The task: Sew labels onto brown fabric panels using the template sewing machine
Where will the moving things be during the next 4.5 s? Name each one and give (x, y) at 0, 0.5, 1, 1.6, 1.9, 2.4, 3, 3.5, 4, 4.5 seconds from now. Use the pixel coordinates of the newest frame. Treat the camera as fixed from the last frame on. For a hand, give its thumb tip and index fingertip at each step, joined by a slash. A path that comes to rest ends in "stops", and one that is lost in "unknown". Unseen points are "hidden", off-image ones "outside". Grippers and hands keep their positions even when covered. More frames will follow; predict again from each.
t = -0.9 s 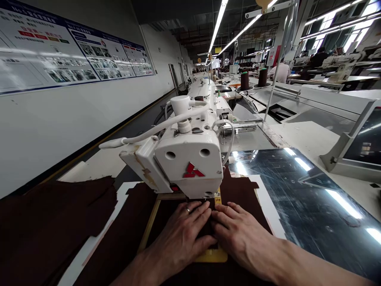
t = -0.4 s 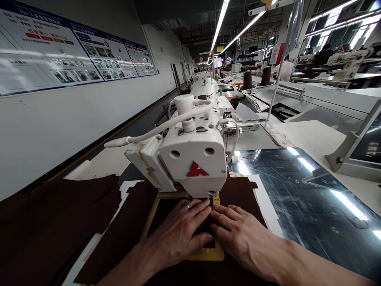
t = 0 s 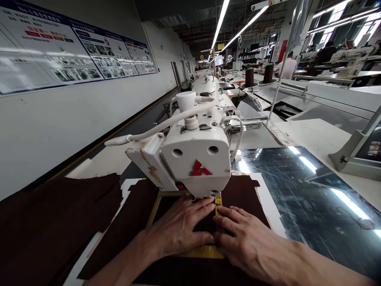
left hand: (214, 243)/(219, 206) (214, 239)/(220, 207) (211, 238)/(218, 221) (206, 242)/(214, 232) (196, 226)/(209, 224) (196, 235)/(209, 231) (202, 246)/(210, 240) (211, 245)/(212, 244) (209, 243)/(215, 248) (207, 259)/(219, 247)
right hand: (222, 249)/(215, 244) (227, 237)/(219, 236) (227, 235)/(219, 238) (228, 236)/(223, 241) (226, 236)/(229, 251) (212, 246)/(211, 240) (213, 239)/(219, 252) (216, 241)/(218, 255) (230, 239)/(224, 246) (233, 249)/(226, 253)

